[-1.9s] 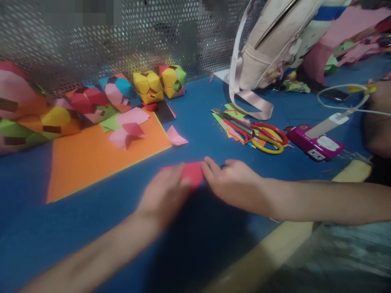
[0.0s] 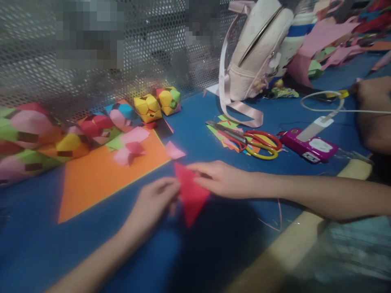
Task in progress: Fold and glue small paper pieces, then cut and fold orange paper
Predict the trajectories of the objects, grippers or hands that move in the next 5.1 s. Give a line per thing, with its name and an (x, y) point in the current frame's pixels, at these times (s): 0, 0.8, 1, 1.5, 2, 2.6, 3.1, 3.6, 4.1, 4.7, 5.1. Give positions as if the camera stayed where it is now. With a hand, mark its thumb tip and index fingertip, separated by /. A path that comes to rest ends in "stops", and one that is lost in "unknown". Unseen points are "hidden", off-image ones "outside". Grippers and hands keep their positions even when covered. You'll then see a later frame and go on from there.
red paper square: (191, 193) (184, 188) (186, 187) (186, 187) (189, 177) (195, 184) (196, 188) (202, 196) (206, 206) (211, 215) (211, 212)
scissors with yellow and red handles: (251, 141) (251, 141) (246, 140) (274, 142) (258, 179) (257, 191) (258, 196) (257, 201) (256, 205) (256, 208) (251, 203)
left hand: (181, 183)/(181, 189) (176, 178)/(170, 181) (179, 179)/(173, 182) (180, 177)/(174, 178) (177, 167)/(174, 172) (187, 172)/(185, 178) (191, 174)/(189, 180) (198, 180)/(197, 187) (203, 187)/(201, 195) (206, 192)/(201, 201) (206, 193)/(208, 199)
right hand: (195, 180)/(181, 171) (229, 137)/(223, 137) (251, 140)/(250, 141) (267, 144)/(266, 126) (237, 188)/(225, 176) (234, 201)/(223, 185) (235, 204)/(227, 188) (237, 210)/(226, 190) (234, 211)/(224, 193) (235, 213)/(223, 196) (232, 211)/(221, 194)

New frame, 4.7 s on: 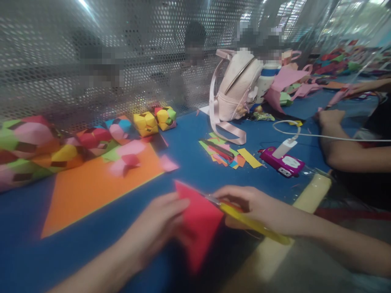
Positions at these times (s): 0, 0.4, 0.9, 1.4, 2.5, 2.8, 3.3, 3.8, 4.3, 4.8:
red paper square: (199, 223) (199, 220) (183, 195) (181, 189) (165, 178) (183, 186) (186, 186) (188, 196) stops
scissors with yellow and red handles: (236, 214) (232, 211) (233, 154) (237, 155) stops
left hand: (195, 201)/(191, 211) (195, 202)/(198, 208) (180, 186)/(176, 191) (176, 181)/(175, 184) (160, 180)/(160, 174) (181, 183)/(183, 181) (183, 181)/(187, 180) stops
right hand: (220, 220)/(212, 206) (218, 219)/(210, 205) (233, 153)/(233, 145) (192, 175)/(194, 174) (205, 148)/(205, 141) (187, 176)/(188, 182) (187, 178)/(190, 184) (184, 194)/(190, 194) (187, 187)/(187, 192) (188, 188)/(188, 192)

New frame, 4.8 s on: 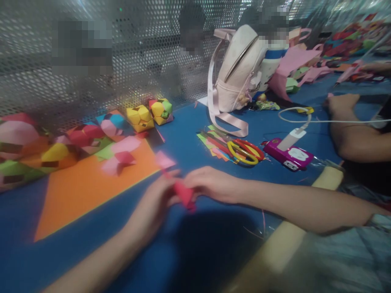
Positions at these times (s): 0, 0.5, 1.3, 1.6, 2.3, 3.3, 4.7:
red paper square: (184, 194) (185, 195) (184, 189) (191, 189) (192, 197) (189, 199) (191, 200)
left hand: (178, 179)/(182, 177) (178, 181)/(180, 173) (183, 185)/(180, 176) (180, 189)/(180, 175) (177, 195)/(182, 189) (169, 196)/(173, 199) (169, 196)/(171, 200)
right hand: (183, 187)/(184, 191) (184, 186)/(187, 189) (185, 183)/(184, 177) (201, 178)/(197, 180) (193, 181)/(195, 188) (200, 195)/(207, 199) (206, 199)/(213, 205)

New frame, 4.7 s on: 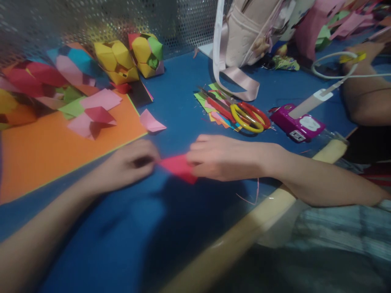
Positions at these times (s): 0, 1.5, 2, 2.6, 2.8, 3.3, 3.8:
red paper square: (180, 168) (179, 167) (179, 167) (181, 164) (185, 161) stops
left hand: (155, 163)/(158, 167) (155, 163)/(158, 166) (160, 157)/(159, 160) (178, 188)/(194, 181) (176, 186)/(189, 181) (176, 189)/(190, 179) (184, 183)/(192, 172)
right hand: (197, 167)/(204, 173) (199, 174)/(207, 178) (201, 179)/(208, 179) (212, 184)/(218, 188) (201, 187)/(202, 189) (198, 187)/(188, 177) (197, 184)/(187, 170)

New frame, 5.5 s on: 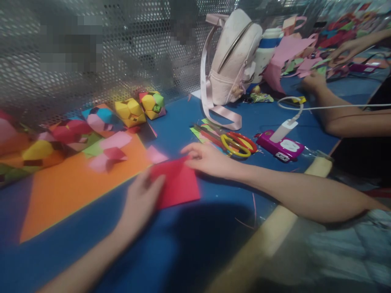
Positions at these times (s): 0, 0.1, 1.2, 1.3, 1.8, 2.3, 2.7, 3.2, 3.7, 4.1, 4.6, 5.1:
red paper square: (177, 181) (175, 180) (184, 196) (183, 194) (183, 191) (177, 176) (182, 177) (182, 182) (181, 192) (182, 195) (178, 179) (175, 180)
right hand: (187, 163)/(180, 156) (189, 166)/(180, 161) (186, 180)/(180, 182) (190, 175)/(189, 179) (192, 170)/(187, 173) (181, 170)/(175, 157) (191, 171)/(180, 166) (189, 177)/(173, 162) (187, 180)/(172, 175) (190, 183)/(183, 182) (189, 169)/(177, 161) (182, 174)/(175, 156)

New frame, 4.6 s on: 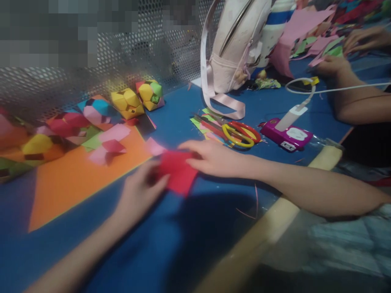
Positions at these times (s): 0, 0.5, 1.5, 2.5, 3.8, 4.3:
red paper square: (177, 171) (175, 171) (180, 183) (170, 168) (173, 175) (173, 176)
right hand: (188, 160)/(176, 152) (181, 165)/(174, 148) (185, 174)/(168, 166) (180, 172)/(172, 158) (179, 166)/(174, 156) (177, 159)/(185, 154)

